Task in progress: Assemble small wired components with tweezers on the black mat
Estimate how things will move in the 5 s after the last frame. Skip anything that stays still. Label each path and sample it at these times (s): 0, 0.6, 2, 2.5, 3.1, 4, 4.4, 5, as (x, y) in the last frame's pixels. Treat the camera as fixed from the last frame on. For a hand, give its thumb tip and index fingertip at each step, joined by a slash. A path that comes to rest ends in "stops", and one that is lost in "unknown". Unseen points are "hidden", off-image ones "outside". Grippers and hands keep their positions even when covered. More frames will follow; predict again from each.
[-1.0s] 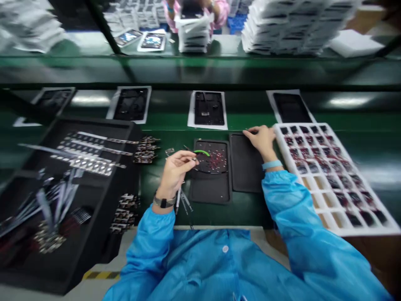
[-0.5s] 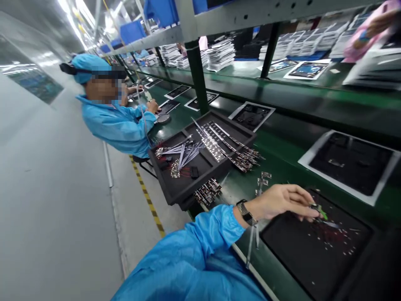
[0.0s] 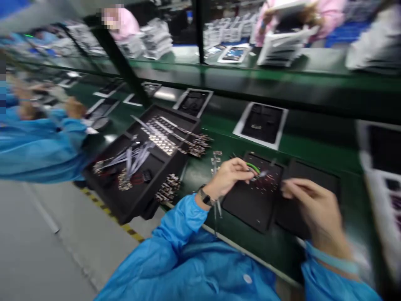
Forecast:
small circuit board with ribbon cable: (256, 175) (249, 184) (248, 189) (250, 191) (248, 190) (339, 145) (304, 149) (304, 149)
left hand: (255, 175)/(244, 170) (259, 183)/(249, 178) (260, 188)/(247, 184) (261, 189)/(248, 185) (259, 190)/(247, 186) (349, 147)/(352, 144) (321, 135)/(318, 134) (215, 208)/(212, 191)

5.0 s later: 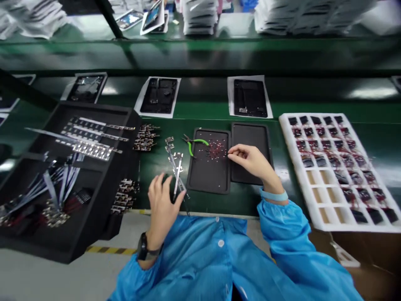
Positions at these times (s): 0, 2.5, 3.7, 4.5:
small circuit board with ribbon cable: (178, 157) (201, 153) (211, 157) (211, 158)
left hand: (181, 190)/(173, 177) (198, 158)/(198, 148) (211, 156)/(209, 153) (211, 158)/(210, 155)
right hand: (229, 156)/(229, 155) (216, 158)/(215, 157) (214, 159)/(216, 162) (213, 161)/(214, 164)

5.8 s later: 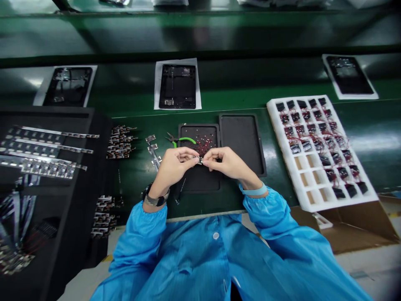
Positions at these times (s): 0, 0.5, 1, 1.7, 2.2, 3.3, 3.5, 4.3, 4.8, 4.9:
small circuit board with ribbon cable: (200, 160) (200, 162) (201, 162) (189, 167) (189, 165) (195, 163) stops
black speaker stack with red wires: (296, 148) (296, 148) (296, 148) (296, 148) (296, 148) (296, 148) (296, 148) (298, 150) (333, 152) (340, 154)
left hand: (201, 160)/(199, 157) (201, 162)/(200, 158) (204, 163)/(201, 160) (188, 165)/(185, 158) (189, 164)/(186, 156) (196, 165)/(192, 157) stops
right hand: (202, 163)/(203, 165) (202, 164)/(203, 165) (203, 166)/(204, 167) (332, 147)/(333, 146) (315, 145)/(321, 146) (292, 142)/(299, 145) (297, 142)/(304, 146) (296, 142)/(299, 146) (334, 143)/(328, 146) (341, 143)/(333, 147)

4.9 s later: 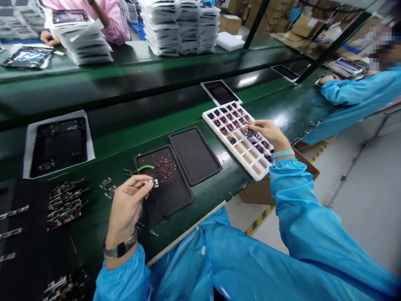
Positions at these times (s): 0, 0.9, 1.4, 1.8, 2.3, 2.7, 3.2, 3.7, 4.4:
black speaker stack with red wires: (249, 133) (189, 154) (189, 154) (189, 154) (189, 154) (189, 154) (189, 154) (189, 154) (191, 149)
black speaker stack with red wires: hidden hidden hidden (234, 139) (234, 139) (237, 140) (201, 151) (199, 149) (189, 140)
right hand: (248, 127)/(248, 130) (213, 131)/(210, 130) (226, 138)/(232, 137) (225, 139)/(229, 139) (232, 134)/(236, 136) (234, 133)/(237, 133) (194, 146)/(200, 145) (196, 145)/(198, 145) (189, 154)/(183, 131)

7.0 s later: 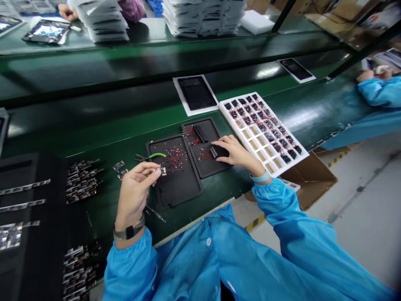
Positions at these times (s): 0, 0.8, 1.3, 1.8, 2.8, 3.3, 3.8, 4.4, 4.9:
small circuit board with ribbon cable: (163, 171) (162, 171) (162, 170) (157, 167) (138, 161) (154, 163) (165, 164) stops
black speaker stack with red wires: (216, 152) (214, 150) (207, 145) (205, 140) stops
left hand: (162, 171)/(159, 167) (161, 171)/(158, 166) (160, 170)/(158, 166) (158, 168)/(155, 158) (135, 161)/(129, 163) (152, 160)/(146, 163) (160, 161)/(155, 163) (162, 163)/(156, 165) (164, 163)/(157, 166)
right hand: (216, 159)/(210, 145) (213, 157)/(211, 146) (206, 150)/(210, 147) (210, 153)/(214, 156) (174, 148)/(175, 156) (170, 155)/(172, 159) (168, 166)/(170, 169) (169, 167)/(170, 171) (169, 167)/(172, 172)

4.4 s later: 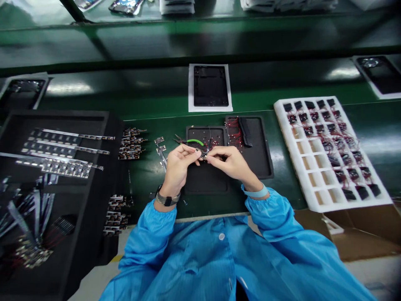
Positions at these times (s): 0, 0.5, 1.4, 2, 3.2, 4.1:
small circuit board with ribbon cable: (203, 156) (203, 157) (205, 157) (205, 159) (181, 99) (165, 101)
left hand: (202, 153)/(194, 152) (203, 154)/(195, 154) (204, 156)/(196, 155) (205, 156)/(196, 155) (182, 96)/(177, 93) (162, 175)/(160, 169)
right hand: (206, 159)/(206, 163) (206, 159)/(206, 164) (207, 161)/(207, 163) (207, 163)/(207, 164) (258, 131)/(257, 129) (253, 140)/(256, 138)

